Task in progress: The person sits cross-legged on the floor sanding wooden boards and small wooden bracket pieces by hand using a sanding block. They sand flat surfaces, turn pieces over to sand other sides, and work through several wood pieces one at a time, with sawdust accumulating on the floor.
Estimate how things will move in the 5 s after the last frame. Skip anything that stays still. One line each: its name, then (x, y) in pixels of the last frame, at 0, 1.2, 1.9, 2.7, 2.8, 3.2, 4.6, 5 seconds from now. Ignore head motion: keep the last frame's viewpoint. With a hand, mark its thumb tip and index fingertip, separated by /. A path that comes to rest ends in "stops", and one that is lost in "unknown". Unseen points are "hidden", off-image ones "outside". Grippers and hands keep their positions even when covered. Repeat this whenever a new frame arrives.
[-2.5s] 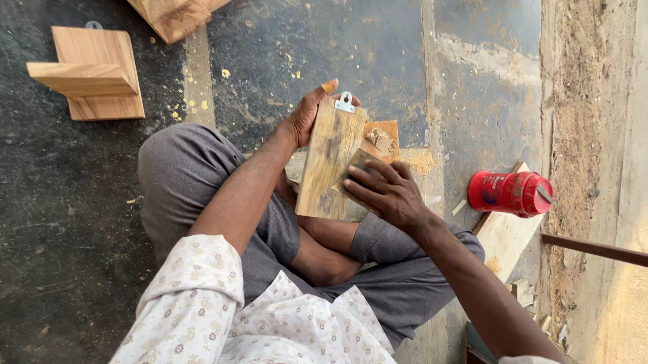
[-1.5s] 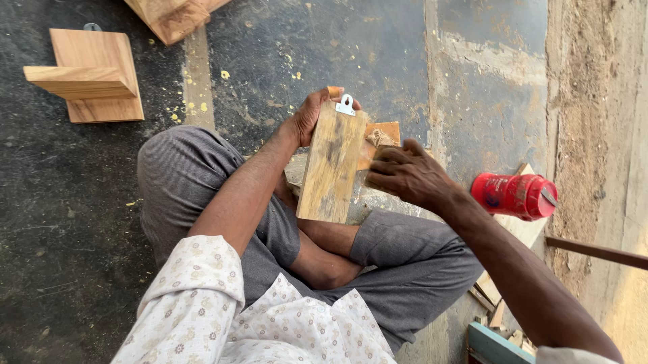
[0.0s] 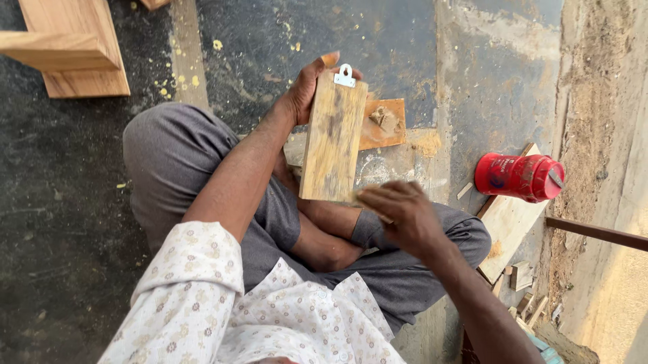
flat dark rectangular scraper: (371, 203) (347, 202) (346, 199) (359, 211) (348, 206) (356, 143) (337, 162) (334, 189)
left hand: (337, 53)/(365, 75) (340, 55)/(373, 79) (345, 58)/(379, 83) (344, 62)/(374, 83) (348, 67)/(374, 86) (342, 54)/(375, 81) (348, 55)/(378, 80) (350, 61)/(382, 85)
right hand: (376, 219)/(353, 198) (354, 225)/(337, 206) (357, 223)/(339, 206) (365, 232)/(344, 214) (363, 232)/(345, 211) (366, 155)/(353, 143) (349, 177)/(337, 155) (346, 219)/(326, 196)

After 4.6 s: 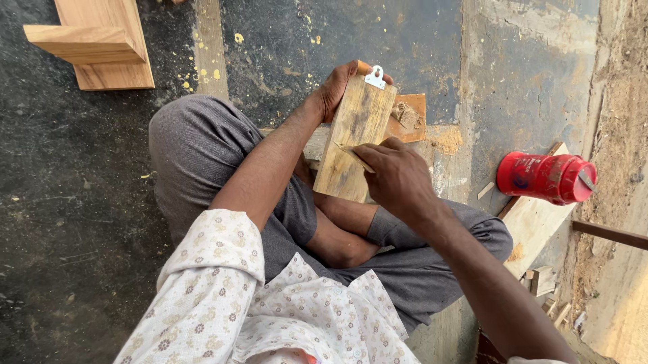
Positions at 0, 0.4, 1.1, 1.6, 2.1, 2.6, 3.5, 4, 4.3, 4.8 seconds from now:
flat dark rectangular scraper: (354, 158) (350, 185) (366, 151) (340, 206) (317, 197) (371, 172) (323, 199) (352, 168) (327, 156) (384, 105)
left hand: (369, 49)/(399, 74) (370, 55)/(402, 80) (374, 59)/(402, 82) (367, 55)/(398, 82) (367, 57)/(400, 84) (372, 59)/(398, 79) (377, 64)/(404, 85) (378, 60)/(403, 82) (370, 58)/(401, 79) (370, 54)/(400, 82)
right hand: (367, 173)/(354, 151) (363, 216)/(342, 192) (385, 161)/(361, 146) (351, 206)/(340, 195) (326, 213)/(322, 195) (371, 194)/(351, 183) (330, 215)/(331, 200) (360, 179)/(344, 162) (338, 175)/(334, 161) (392, 117)/(383, 108)

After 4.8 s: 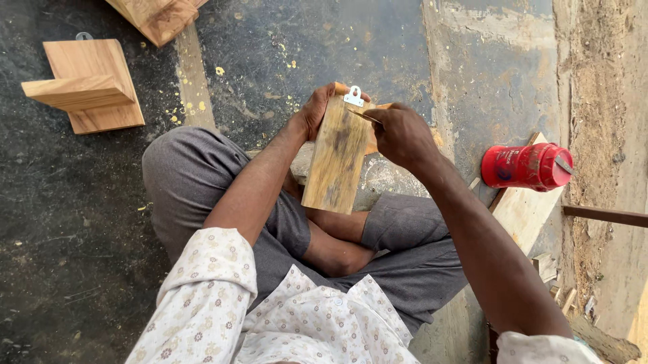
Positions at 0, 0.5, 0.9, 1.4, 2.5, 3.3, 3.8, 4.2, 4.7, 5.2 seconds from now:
pale wooden shelf bracket with metal hanger: (337, 154) (337, 154) (335, 153) (336, 152) (326, 133) (326, 133) (298, 123) (311, 138) (312, 141) (323, 141)
flat dark rectangular scraper: (363, 116) (336, 239) (344, 112) (318, 217) (384, 198) (376, 190) (380, 179) (396, 176) (370, 133) (369, 119)
left hand: (344, 71)/(376, 93) (338, 73)/(371, 97) (324, 59)/(373, 91) (321, 61)/(372, 90) (289, 150)/(257, 172) (263, 128)/(265, 106) (282, 159)/(271, 143) (294, 132)/(294, 124) (296, 118)/(304, 121) (313, 119)/(311, 125)
right hand: (373, 126)/(363, 120) (357, 242)/(336, 222) (358, 120)/(348, 113) (312, 219)/(318, 207) (386, 198)/(388, 183) (383, 191)/(383, 176) (394, 181)/(386, 166) (395, 186)/(400, 169) (367, 139)/(361, 120) (398, 125)/(370, 111)

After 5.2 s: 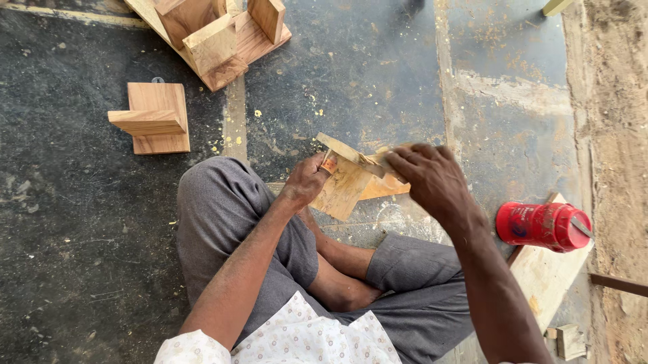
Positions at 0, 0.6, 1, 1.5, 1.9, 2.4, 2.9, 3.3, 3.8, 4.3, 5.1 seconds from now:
pale wooden shelf bracket with metal hanger: (341, 180) (338, 175) (354, 176) (357, 180) (351, 181) (350, 180) (345, 181) (343, 160) (340, 164) (335, 164) (329, 167)
flat dark rectangular scraper: (385, 164) (373, 155) (408, 166) (412, 188) (388, 172) (397, 177) (388, 170) (394, 223) (369, 228) (393, 194) (391, 189)
left hand: (334, 160)/(332, 165) (342, 147)/(339, 161) (349, 153)/(345, 161) (358, 154)/(351, 162) (357, 155)/(349, 165) (354, 154)/(348, 163) (351, 154)/(345, 167) (338, 137)/(336, 148) (338, 136)/(332, 152) (333, 138)/(331, 153) (321, 145)/(328, 151)
right hand: (412, 172)/(386, 157) (395, 167)/(369, 154) (428, 175)/(398, 160) (425, 200)/(397, 183) (404, 186)/(379, 172) (395, 200)/(382, 178) (401, 187)/(374, 171) (410, 230)/(389, 219) (381, 230)/(366, 225) (398, 200)/(392, 189) (390, 197)/(387, 183)

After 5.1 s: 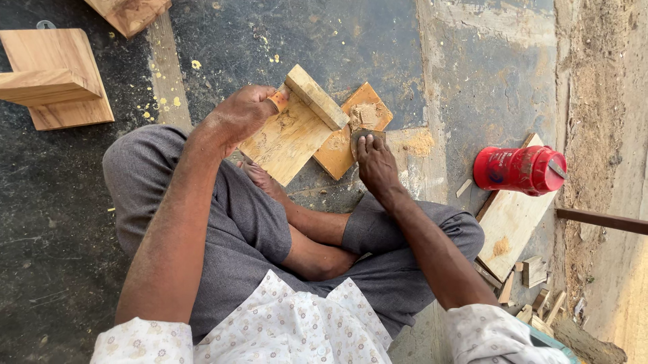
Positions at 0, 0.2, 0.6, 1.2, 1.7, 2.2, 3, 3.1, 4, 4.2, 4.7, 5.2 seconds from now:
pale wooden shelf bracket with metal hanger: (294, 126) (296, 122) (299, 121) (298, 123) (296, 126) (295, 125) (284, 127) (282, 128) (291, 126) (292, 123) (290, 124) (298, 139)
flat dark rectangular scraper: (367, 143) (368, 152) (349, 188) (379, 137) (378, 187) (384, 170) (401, 135) (394, 123) (362, 121) (352, 135) (346, 158) (360, 113)
left hand: (282, 101)/(291, 106) (287, 93)/(291, 105) (292, 93)/(295, 106) (291, 93)/(294, 105) (291, 96)/(292, 108) (288, 95)/(291, 108) (271, 105)/(277, 103) (271, 105)/(274, 101) (276, 101)/(285, 106) (283, 98)/(288, 106) (284, 94)/(289, 107) (295, 109)/(291, 124)
right hand: (365, 151)/(361, 136) (374, 156)/(370, 150) (360, 193)/(346, 187) (395, 142)/(383, 139) (393, 186)/(375, 185) (392, 171)/(378, 170) (405, 134)/(402, 125) (398, 124)/(390, 118) (374, 119)/(364, 116) (357, 141)/(343, 137) (355, 163)/(347, 157) (370, 135)/(369, 117)

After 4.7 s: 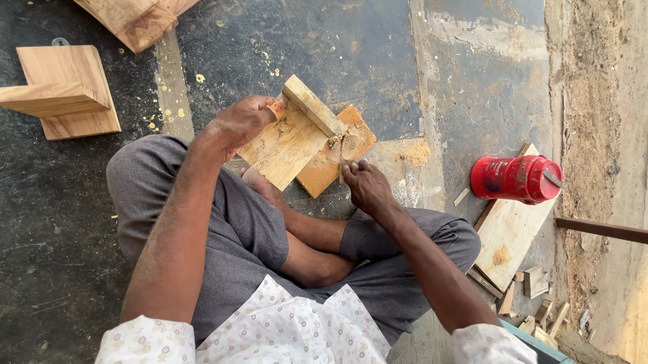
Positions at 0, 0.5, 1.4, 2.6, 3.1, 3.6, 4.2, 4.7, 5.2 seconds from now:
pale wooden shelf bracket with metal hanger: (290, 134) (297, 149) (308, 151) (319, 150) (312, 153) (299, 159) (305, 97) (311, 96) (324, 101)
flat dark rectangular scraper: (345, 168) (357, 123) (353, 119) (368, 162) (335, 114) (421, 161) (421, 182) (346, 145) (352, 93)
left hand: (284, 106)/(288, 118) (295, 120)/(291, 134) (301, 124)/(300, 135) (313, 121)/(307, 134) (310, 120)/(302, 135) (303, 125)/(292, 137) (272, 160)/(268, 133) (282, 161)/(277, 133) (286, 160)/(287, 136)
right hand: (354, 173)/(346, 167) (367, 144)/(366, 127) (370, 127)/(346, 109) (386, 172)/(351, 164) (359, 120)/(329, 110) (437, 173)/(427, 160) (432, 185)/(426, 171) (369, 162)/(359, 146) (366, 111)/(353, 103)

